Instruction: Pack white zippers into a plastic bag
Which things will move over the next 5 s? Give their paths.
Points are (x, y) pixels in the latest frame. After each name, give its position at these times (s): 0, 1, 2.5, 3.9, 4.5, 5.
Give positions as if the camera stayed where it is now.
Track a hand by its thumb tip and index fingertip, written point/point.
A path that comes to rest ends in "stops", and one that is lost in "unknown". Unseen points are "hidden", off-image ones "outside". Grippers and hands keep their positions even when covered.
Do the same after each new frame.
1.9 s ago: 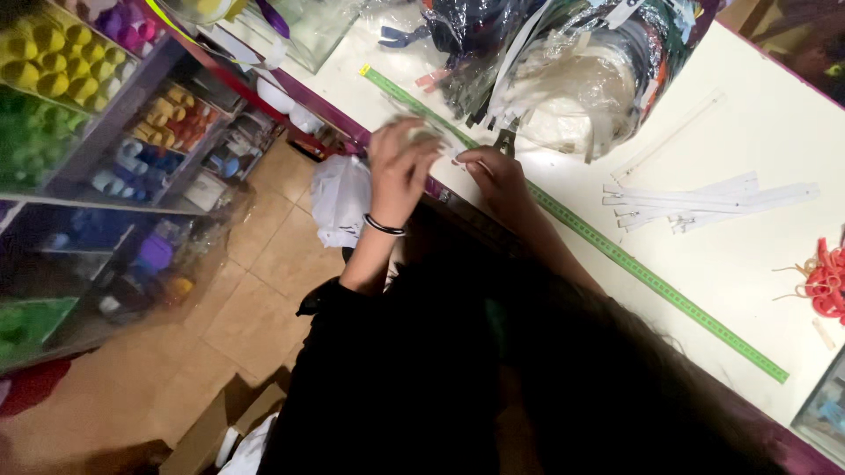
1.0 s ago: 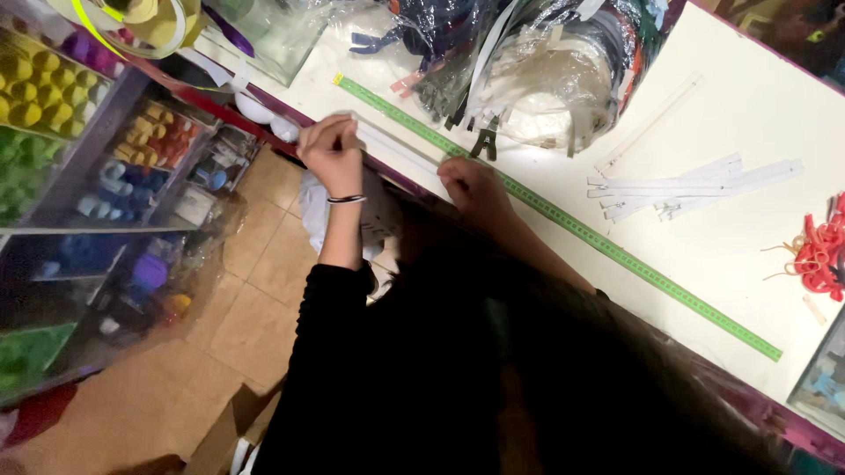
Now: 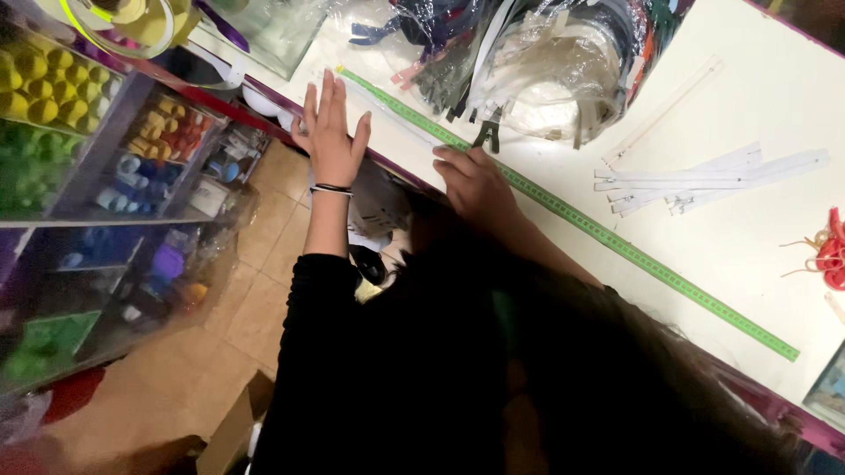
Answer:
white zipper: (389, 117) (533, 114) hidden hidden hidden hidden
white zipper: (664, 179) (664, 179) (668, 219) (477, 171) (422, 152) (431, 149)
left hand: (368, 114)/(342, 78) (458, 138)/(460, 138) (624, 207)/(621, 200) (453, 165)/(451, 162) (430, 187)/(421, 177) (439, 176)/(426, 154)
right hand: (453, 174)/(437, 164) (557, 162)/(558, 149) (628, 217)/(638, 214) (517, 198)/(523, 208) (441, 184)/(431, 181) (448, 182)/(459, 178)

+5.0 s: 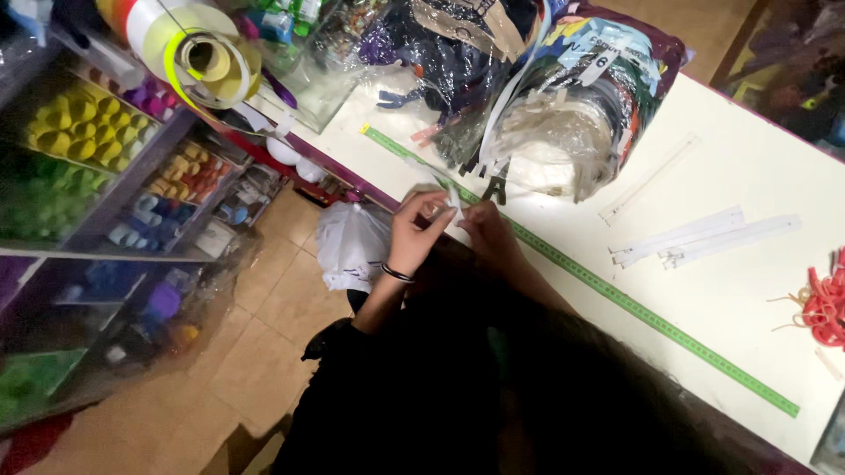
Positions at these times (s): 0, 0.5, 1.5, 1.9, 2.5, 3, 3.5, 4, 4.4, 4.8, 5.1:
white zipper: (448, 191) (462, 192) (418, 167) (421, 166) (513, 174) hidden hidden hidden hidden hidden hidden
white zipper: (681, 237) (681, 237) (681, 237) (681, 237) (681, 237) (681, 237) (677, 239) (685, 233) (678, 237) (665, 242) (623, 239)
left hand: (459, 211)/(449, 192) (450, 192)/(450, 193) (381, 161)/(375, 139) (382, 159)/(378, 142) (470, 197)/(457, 198) (569, 205)/(583, 190) (625, 272)/(631, 266) (645, 274)/(655, 271) (649, 262)/(656, 258) (645, 260)/(641, 260) (594, 254)/(589, 256)
right hand: (464, 219)/(474, 217) (481, 234)/(492, 228) (467, 226)/(462, 205) (465, 225)/(459, 205) (514, 228)/(514, 223) (622, 230)/(621, 215) (650, 265)/(644, 263) (655, 265)/(658, 256) (644, 265)/(654, 263) (633, 262)/(646, 264) (588, 265)/(599, 255)

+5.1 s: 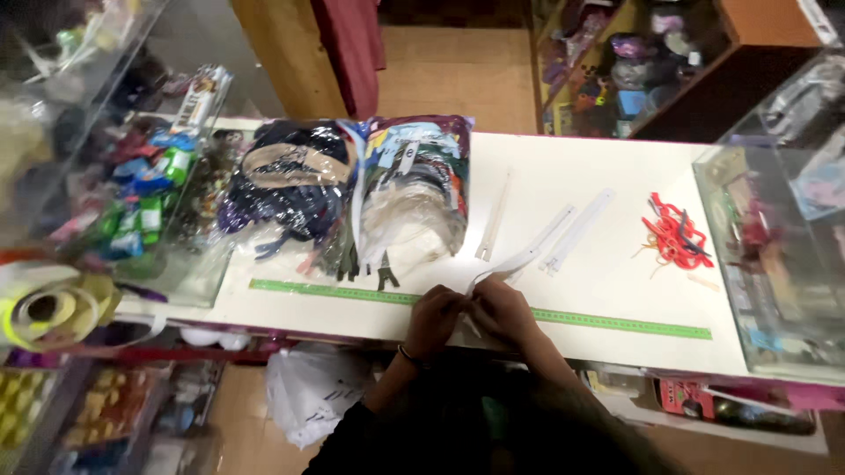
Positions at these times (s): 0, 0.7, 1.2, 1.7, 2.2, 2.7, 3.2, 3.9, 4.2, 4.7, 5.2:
white zipper: (504, 267) (374, 292) (366, 294) (378, 288) (399, 300) (377, 299) (379, 302) (336, 290) (335, 296) (329, 311) (308, 306)
left hand: (464, 296)/(462, 299) (347, 339)/(349, 340) (331, 328)/(335, 331) (336, 328)/(335, 322) (332, 329)/(335, 320) (325, 319)/(325, 314) (325, 321)/(325, 315) (356, 321)/(351, 318) (333, 321)/(333, 321) (271, 317)/(275, 314) (260, 314)/(243, 301)
right hand: (468, 306)/(473, 294) (353, 338)/(359, 336) (347, 331)/(358, 331) (339, 327)/(342, 333) (347, 315)/(358, 315) (335, 326)/(340, 326) (342, 327)/(348, 330) (368, 317)/(363, 312) (367, 318)/(374, 313) (365, 325)/(365, 322) (354, 334)/(341, 322)

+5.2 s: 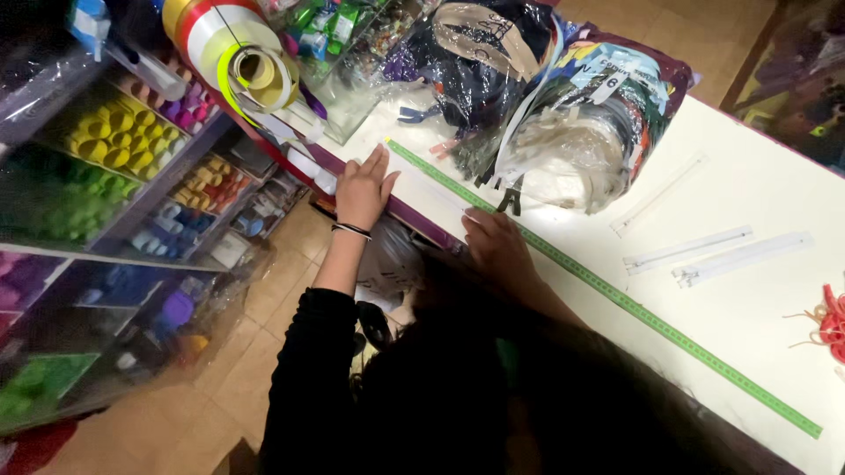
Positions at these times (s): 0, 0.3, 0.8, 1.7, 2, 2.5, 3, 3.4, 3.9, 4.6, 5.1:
white zipper: (688, 248) (688, 248) (688, 248) (688, 248) (697, 253) (692, 260) (629, 220) (558, 219) (413, 211) (443, 216) (469, 214)
left hand: (397, 174)/(387, 153) (394, 172)/(387, 151) (398, 177)/(396, 167) (568, 217)/(571, 179) (625, 258)/(631, 253) (651, 275)/(652, 254) (595, 240)/(594, 240) (521, 228)/(518, 226) (374, 209)/(364, 199) (434, 244)/(432, 236) (473, 240)/(473, 235)
right hand: (468, 236)/(462, 219) (462, 234)/(465, 214) (470, 234)/(470, 227) (633, 238)/(631, 225) (665, 278)/(663, 267) (673, 276)/(667, 268) (610, 244)/(612, 245) (520, 234)/(529, 242) (451, 228)/(454, 234) (444, 248)/(452, 241) (484, 244)/(495, 236)

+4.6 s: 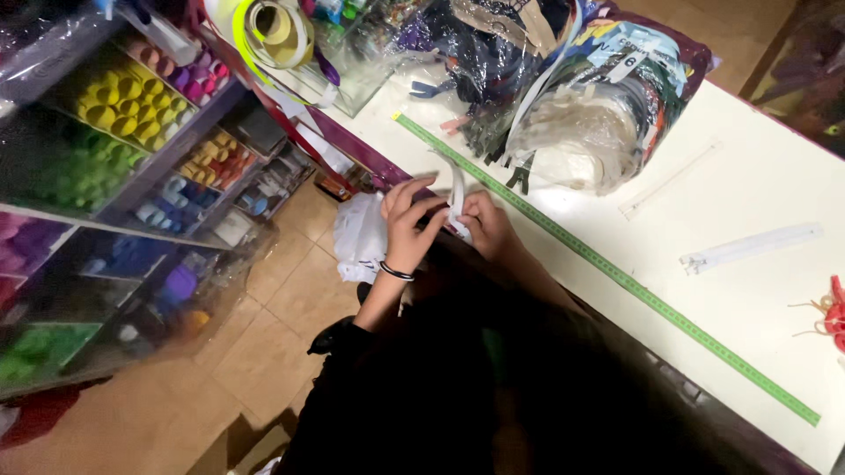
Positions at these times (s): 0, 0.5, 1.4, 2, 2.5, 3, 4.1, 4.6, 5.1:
white zipper: (456, 189) (481, 187) (478, 193) (465, 181) (451, 168) (435, 151) (553, 159) (549, 155) hidden
left hand: (449, 208)/(448, 200) (489, 204)/(489, 199) (451, 170)/(457, 165) (446, 182)/(438, 156) (431, 161)/(424, 143) (414, 143)/(405, 118) (521, 178)/(517, 168) (550, 182)/(556, 167) (559, 208)/(565, 176)
right hand: (458, 216)/(466, 209) (498, 213)/(508, 206) (525, 217)/(530, 216) (512, 218)/(514, 213) (503, 214)/(501, 196) (481, 223)/(491, 191) (587, 202)/(591, 192) (570, 173)/(568, 151) (563, 152)/(565, 115)

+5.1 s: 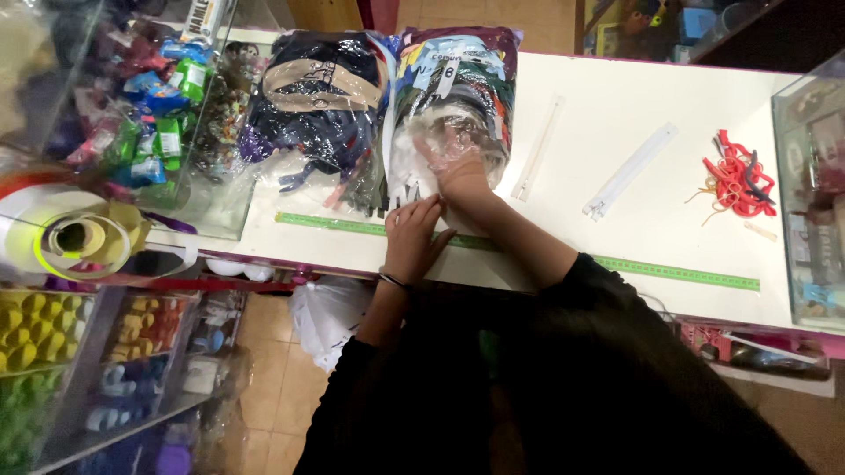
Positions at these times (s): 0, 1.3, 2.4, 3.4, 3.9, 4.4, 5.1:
white zipper: (631, 170) (605, 220) (444, 232) (358, 255) (358, 243) (350, 256) (358, 250)
white zipper: hidden (641, 228) (567, 235) stops
left hand: (455, 231)/(444, 202) (566, 223)/(570, 209) (385, 244)/(381, 238) (315, 266)/(309, 267) (383, 259)/(375, 257) (295, 259)/(293, 264) (333, 267)/(317, 257)
right hand: (432, 182)/(414, 152) (574, 217)/(576, 205) (403, 250)/(402, 246) (391, 259)/(396, 265) (392, 265)/(388, 252) (395, 264)/(401, 256) (402, 261)/(402, 256)

